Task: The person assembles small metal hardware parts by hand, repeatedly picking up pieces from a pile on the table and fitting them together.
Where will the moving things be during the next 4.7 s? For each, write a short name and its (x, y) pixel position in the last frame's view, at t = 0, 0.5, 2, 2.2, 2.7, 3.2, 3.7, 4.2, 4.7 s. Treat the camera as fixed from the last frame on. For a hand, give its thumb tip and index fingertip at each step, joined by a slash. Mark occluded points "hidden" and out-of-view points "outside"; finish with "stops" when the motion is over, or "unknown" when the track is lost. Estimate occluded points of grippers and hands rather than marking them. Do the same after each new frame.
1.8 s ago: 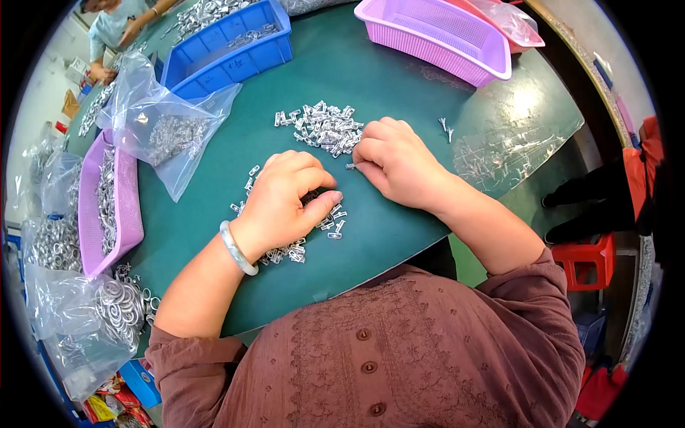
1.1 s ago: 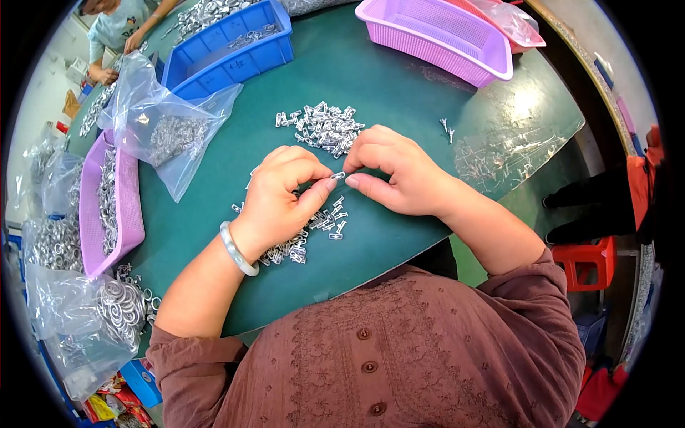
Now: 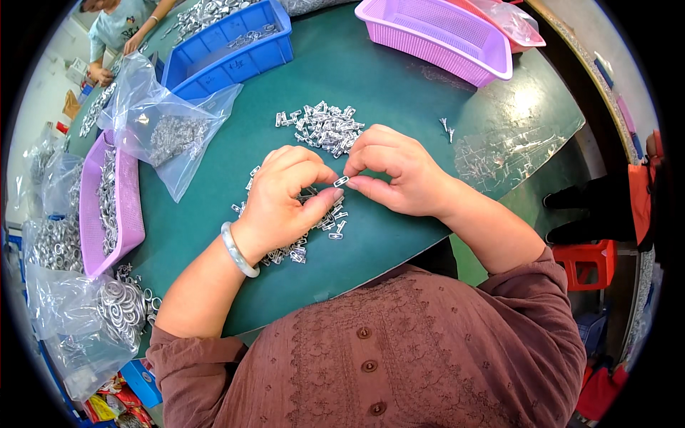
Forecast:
small silver metal clip: hidden hidden (343, 172) (336, 173) (337, 176) (339, 178) (342, 179) (343, 183) (348, 197)
right hand: (355, 183)/(354, 174) (380, 145)/(369, 142) (353, 180)/(356, 173) (354, 182)/(347, 174) (350, 183)/(352, 174) unknown

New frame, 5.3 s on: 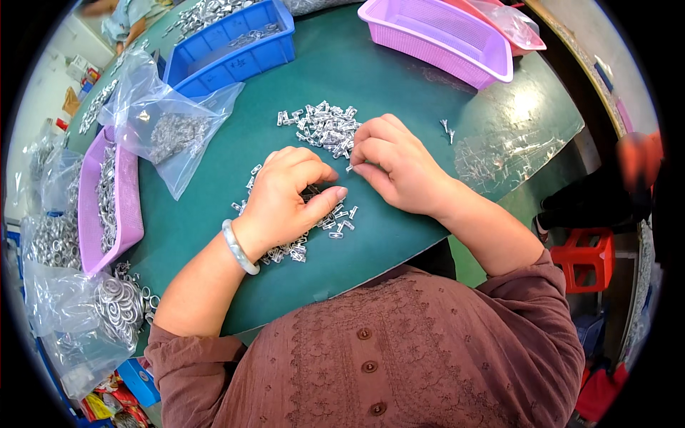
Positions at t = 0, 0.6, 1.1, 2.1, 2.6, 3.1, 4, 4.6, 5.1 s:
small silver metal clip: (350, 168) (342, 176) (344, 182) (367, 203) stops
small silver metal clip: hidden hidden hidden (366, 157) (343, 181) (344, 178) (344, 184) (348, 198) (348, 198)
small silver metal clip: hidden hidden hidden hidden hidden hidden hidden (381, 142) (344, 177)
left hand: (338, 194)/(331, 183) (334, 188)/(330, 180) (335, 193)/(332, 183) (338, 198)/(334, 188) (335, 188)/(329, 187) (335, 188)/(329, 182) (333, 191)/(330, 185) (341, 210)/(339, 199) (332, 185)/(329, 181)
right hand: (360, 167)/(360, 161) (354, 186)/(354, 172) (356, 183)/(357, 175) (376, 160)/(373, 154) (353, 188)/(348, 178) (355, 186)/(353, 176) (385, 136)/(375, 130) (391, 141)/(386, 136) (355, 181)/(353, 173)

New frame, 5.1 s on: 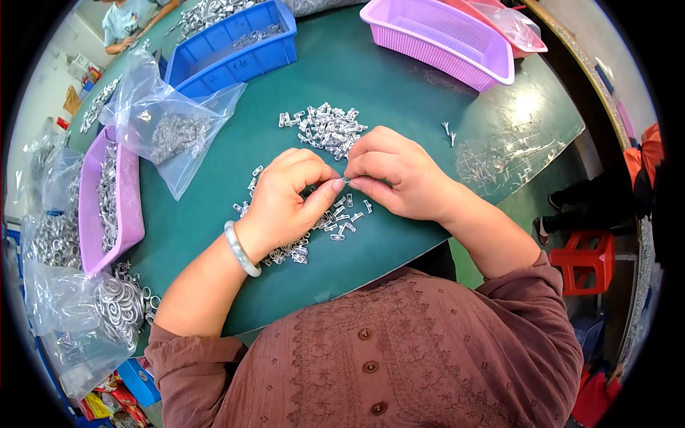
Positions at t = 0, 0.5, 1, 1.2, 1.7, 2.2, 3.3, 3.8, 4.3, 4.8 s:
small silver metal clip: (345, 180) (345, 179) (345, 181) (346, 182) (344, 183) (354, 215) hidden hidden hidden hidden
small silver metal clip: hidden hidden hidden hidden hidden hidden (343, 175) (343, 178) (344, 183) (351, 196)
left hand: (333, 187)/(330, 183) (336, 190)/(332, 184) (335, 193)/(331, 185) (335, 193)/(332, 185) (334, 193)/(328, 186) (342, 214)/(340, 203) (333, 188)/(331, 182) (334, 191)/(332, 183) (336, 194)/(331, 187) (340, 208)/(337, 199)
right hand: (356, 184)/(354, 175) (357, 184)/(358, 173) (357, 185)/(356, 173) (356, 187)/(356, 175) (358, 188)/(356, 176) (369, 158)/(365, 150) (354, 180)/(355, 170) (356, 183)/(356, 172) (357, 184)/(357, 175) (369, 153)/(363, 147)

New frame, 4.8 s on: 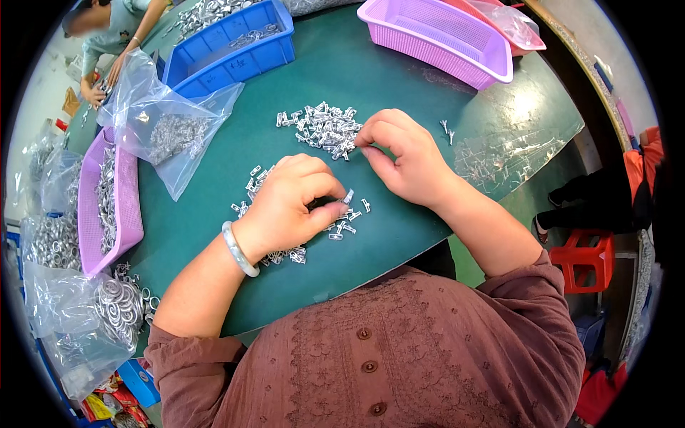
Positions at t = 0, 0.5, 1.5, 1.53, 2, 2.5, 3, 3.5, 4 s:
left hand: (338, 207)/(335, 199) (335, 197)/(331, 191) (330, 191)/(327, 185) (330, 191)/(327, 185) (313, 166)/(314, 149) (312, 162)/(314, 151) (315, 161)/(315, 156) (307, 159)/(315, 158) (314, 161)/(312, 159)
right hand: (367, 153)/(361, 146) (350, 153)/(346, 142) (346, 153)/(348, 147) (346, 152)/(347, 146) (338, 144)/(339, 142) (336, 143)/(338, 138) (331, 155)/(326, 148) stops

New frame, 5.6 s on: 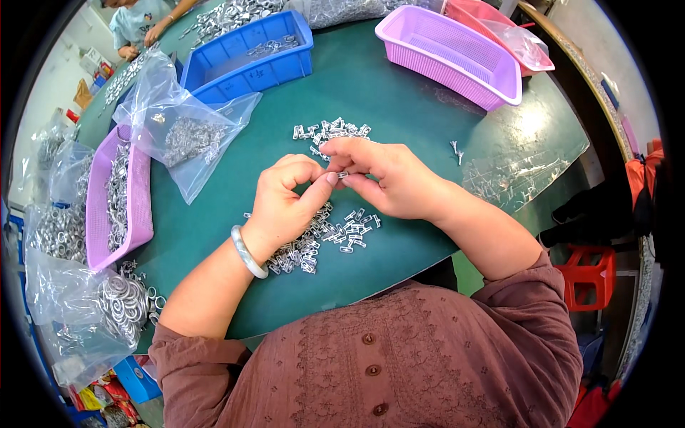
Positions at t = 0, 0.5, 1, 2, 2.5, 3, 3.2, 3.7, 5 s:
small silver metal clip: (342, 174) (338, 171) (338, 171) (338, 172) (339, 175) (351, 216) hidden hidden hidden
left hand: (334, 181)/(328, 187) (326, 179)/(323, 180) (328, 180)/(324, 179) (330, 180)/(326, 174) (330, 184)/(326, 176) (343, 220)/(339, 211) (337, 199)/(335, 192) (334, 182)/(333, 179) (343, 217)/(343, 209)
right hand: (347, 178)/(323, 146) (344, 176)/(344, 168) (346, 174)/(340, 167) (349, 179)/(343, 169) (351, 179)/(344, 169) (361, 176)/(353, 170) (358, 176)/(352, 166) (348, 178)/(354, 167) (366, 166)/(359, 161)

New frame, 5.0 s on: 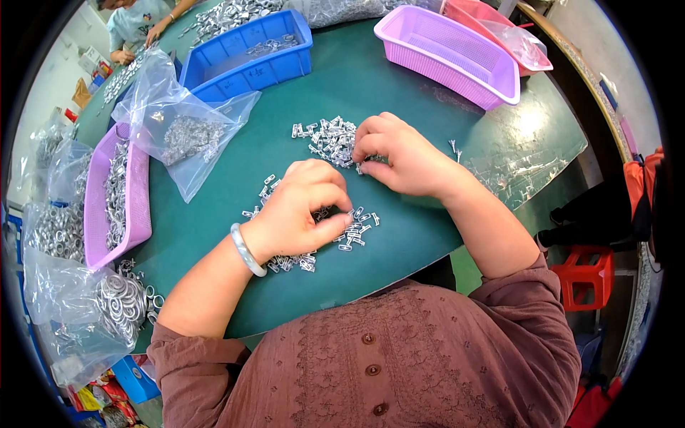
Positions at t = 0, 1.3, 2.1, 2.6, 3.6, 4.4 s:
small silver metal clip: (360, 169) (335, 167) (339, 170) (349, 187) hidden hidden
left hand: (343, 215)/(343, 207) (330, 176)/(329, 170) (334, 181)/(329, 176) (340, 198)/(337, 191) (338, 182)/(332, 179) (326, 167)/(321, 171)
right hand: (366, 165)/(359, 159) (345, 169)/(343, 167) (350, 172)/(346, 166) (367, 148)/(360, 140) (346, 180)/(342, 173) (342, 172)/(335, 154)

